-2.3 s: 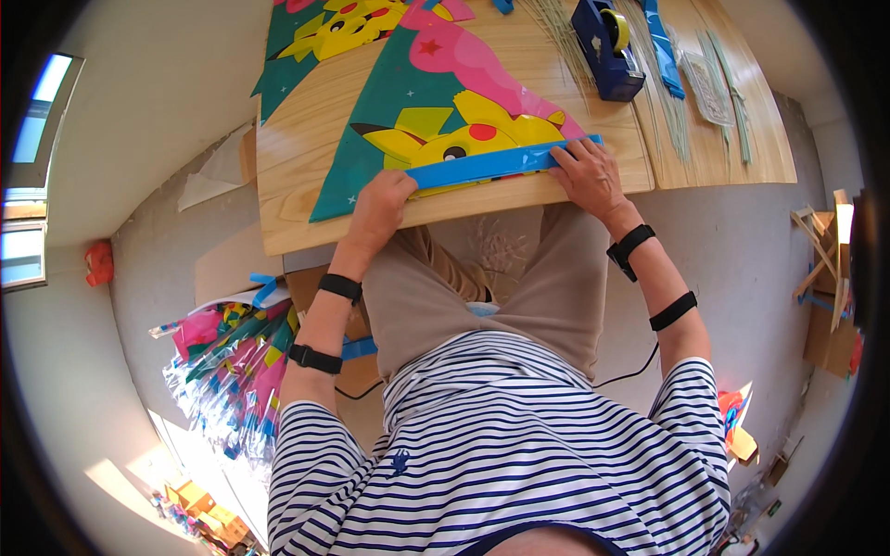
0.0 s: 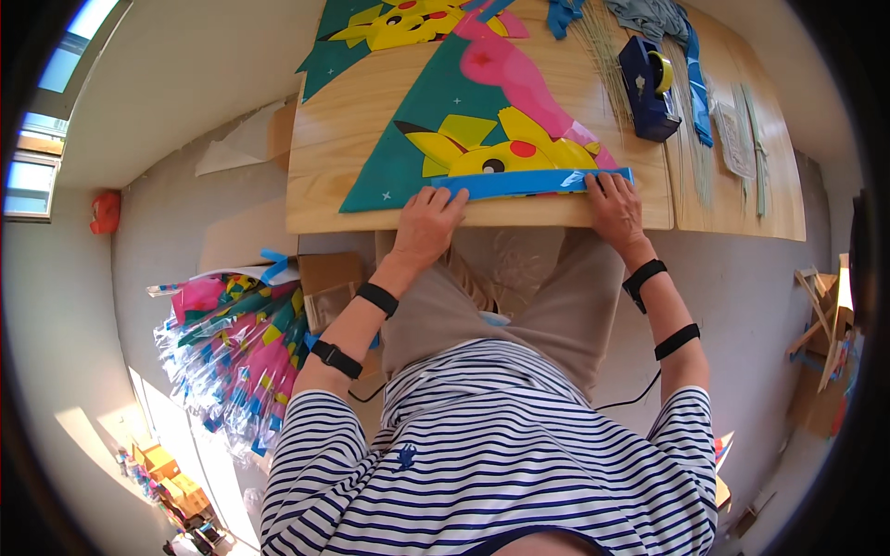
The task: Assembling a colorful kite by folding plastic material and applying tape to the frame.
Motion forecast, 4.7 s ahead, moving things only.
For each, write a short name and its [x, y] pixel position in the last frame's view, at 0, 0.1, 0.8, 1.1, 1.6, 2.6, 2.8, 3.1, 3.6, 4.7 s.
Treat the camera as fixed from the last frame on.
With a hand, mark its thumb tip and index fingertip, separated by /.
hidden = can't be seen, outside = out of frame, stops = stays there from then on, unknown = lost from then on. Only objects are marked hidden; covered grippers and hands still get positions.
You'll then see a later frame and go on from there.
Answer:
green and pink Pikachu kite with blue tails: [480, 132] [481, 130] [494, 120] [486, 114] [485, 115] [483, 115] [484, 114] [473, 133] [477, 120] [480, 117]
left hand: [456, 216]/[465, 194] [460, 218]/[467, 194] [459, 221]/[464, 197] [459, 222]/[462, 199] [408, 115]/[395, 105] [411, 87]/[401, 80] [438, 48]/[430, 39] [486, 14]/[475, 7] [464, 7]/[454, 5] [425, 71]/[418, 66]
right hand: [596, 196]/[593, 177] [595, 197]/[593, 176] [487, 222]/[490, 178] [487, 229]/[488, 184] [483, 233]/[488, 187] stops

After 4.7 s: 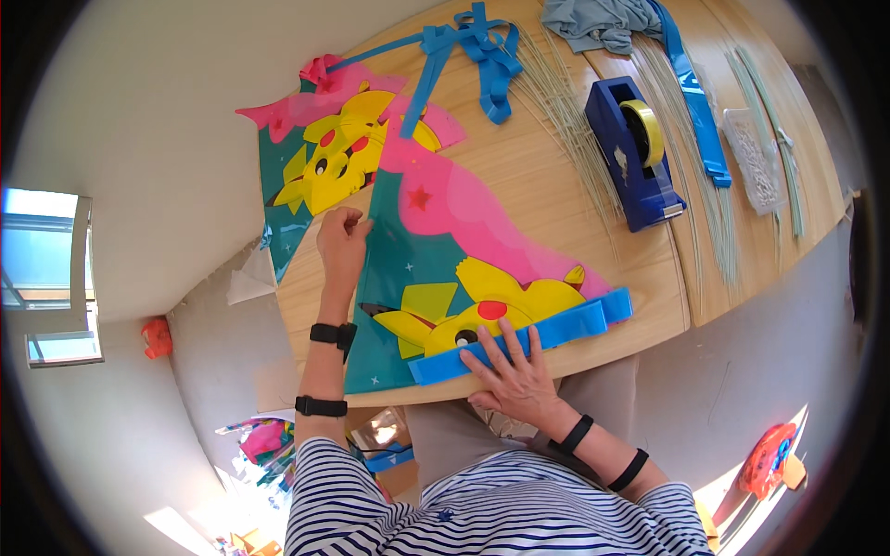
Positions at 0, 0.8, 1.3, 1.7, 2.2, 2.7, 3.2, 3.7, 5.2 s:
green and pink Pikachu kite with blue tails: [442, 261] [447, 268] [448, 268] [448, 270] [446, 270] [447, 272] [460, 274] stops
left hand: [370, 223]/[361, 218] [465, 368]/[459, 355] [461, 365]/[455, 354] [457, 360]/[452, 357] [457, 357]/[450, 353] [442, 361]/[440, 353] [440, 341]/[437, 332] [441, 339]/[436, 333] [463, 362]/[454, 344]
right hand: [474, 401]/[467, 352] [478, 384]/[468, 342] [544, 345]/[537, 316] [580, 328]/[572, 303] [592, 305]/[582, 300] [598, 294]/[584, 293] [591, 289]/[590, 283] [588, 285]/[587, 277] [588, 282]/[591, 275]

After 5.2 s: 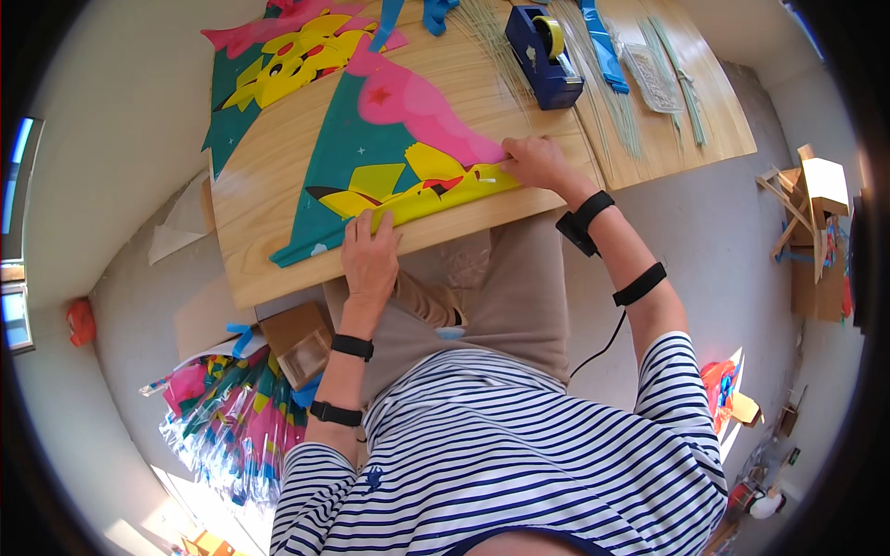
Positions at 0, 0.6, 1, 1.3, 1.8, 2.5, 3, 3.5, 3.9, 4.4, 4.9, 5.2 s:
thin pale kite rod: hidden hidden hidden hidden [611, 123] [628, 137] [631, 149] [568, 213] [427, 189] [420, 199] stops
right hand: [509, 164]/[511, 160] [525, 154]/[529, 151] [530, 151]/[537, 148] [611, 145]/[621, 144] [630, 150]/[631, 151] [640, 181]/[643, 186] [639, 196]/[638, 199] [589, 237]/[584, 232] [443, 188]/[434, 189] [435, 194]/[425, 196] [429, 197]/[420, 196] [420, 200]/[413, 199]

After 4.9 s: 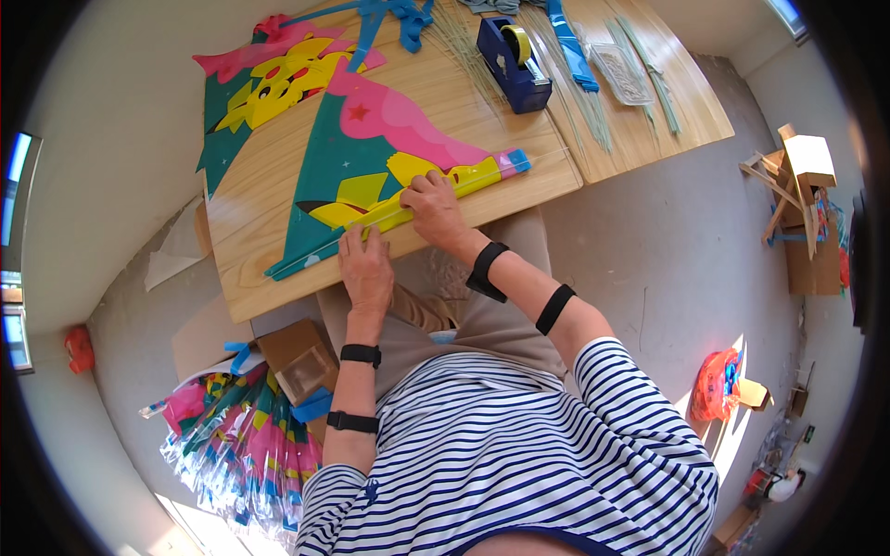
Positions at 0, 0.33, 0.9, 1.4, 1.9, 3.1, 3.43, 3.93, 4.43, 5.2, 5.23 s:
thin pale kite rod: [406, 207] [402, 208] [400, 207] [401, 207] [400, 222] [401, 219] [401, 218] [399, 218] [400, 220] [391, 223] [391, 223]
piece of clear tape: hidden hidden hidden hidden hidden hidden hidden [538, 99] [547, 120] [399, 223] [399, 223]
right hand: [413, 205]/[405, 205] [405, 209]/[398, 208] [407, 207]/[401, 207] [422, 206]/[416, 205] [469, 146]/[472, 135] [552, 101]/[546, 103] [550, 103]/[548, 105] [544, 104]/[544, 105] [542, 123]/[544, 128] [405, 219]/[414, 219] [407, 218]/[415, 219]

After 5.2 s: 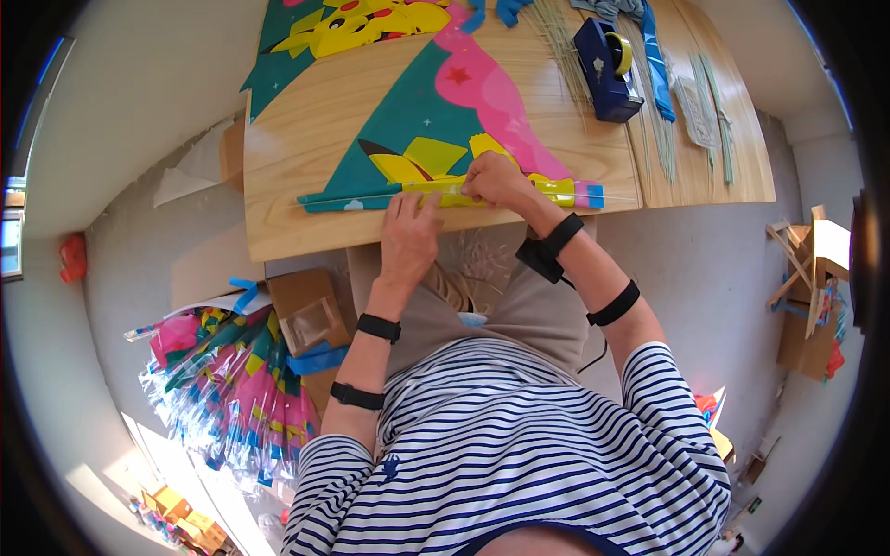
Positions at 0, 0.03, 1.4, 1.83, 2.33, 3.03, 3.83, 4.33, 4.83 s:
left hand: [436, 224]/[439, 193] [438, 225]/[441, 193] [446, 227]/[447, 198] [440, 224]/[440, 198] [367, 141]/[357, 135] [367, 137]/[360, 132] [367, 135]/[357, 131] [368, 140]/[356, 133] [353, 164]/[346, 153]
right hand: [463, 191]/[471, 193] [464, 191]/[472, 193] [463, 222]/[458, 194] [460, 233]/[456, 196] stops

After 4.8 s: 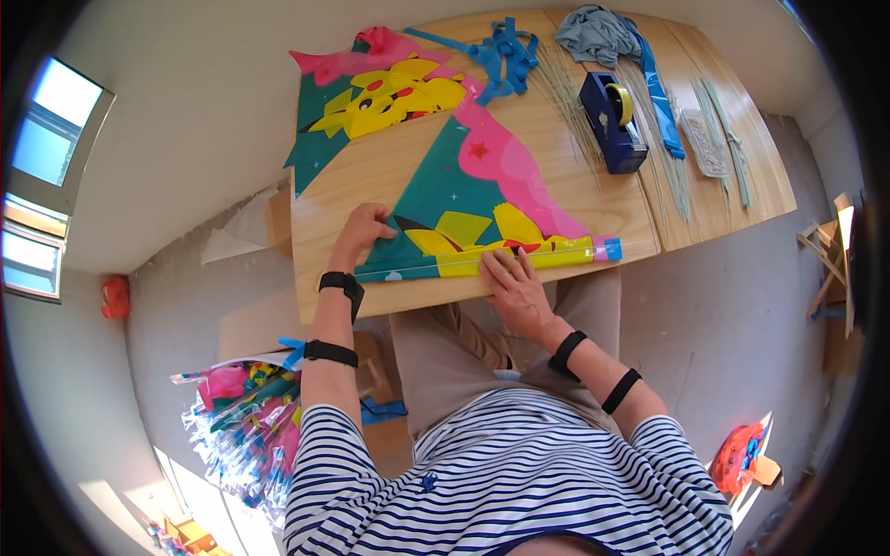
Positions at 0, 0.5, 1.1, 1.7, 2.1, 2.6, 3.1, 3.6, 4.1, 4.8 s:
green and pink Pikachu kite with blue tails: [477, 203] [488, 207] [501, 224] [499, 225] [484, 229] stops
left hand: [392, 236]/[385, 226] [393, 241]/[390, 234] [396, 254]/[398, 254] [396, 260]/[399, 258] [375, 264]/[374, 258] [365, 262]/[364, 260] [381, 254]/[378, 250] [372, 265]/[374, 255] [380, 258]/[376, 256] [379, 258]/[374, 256]

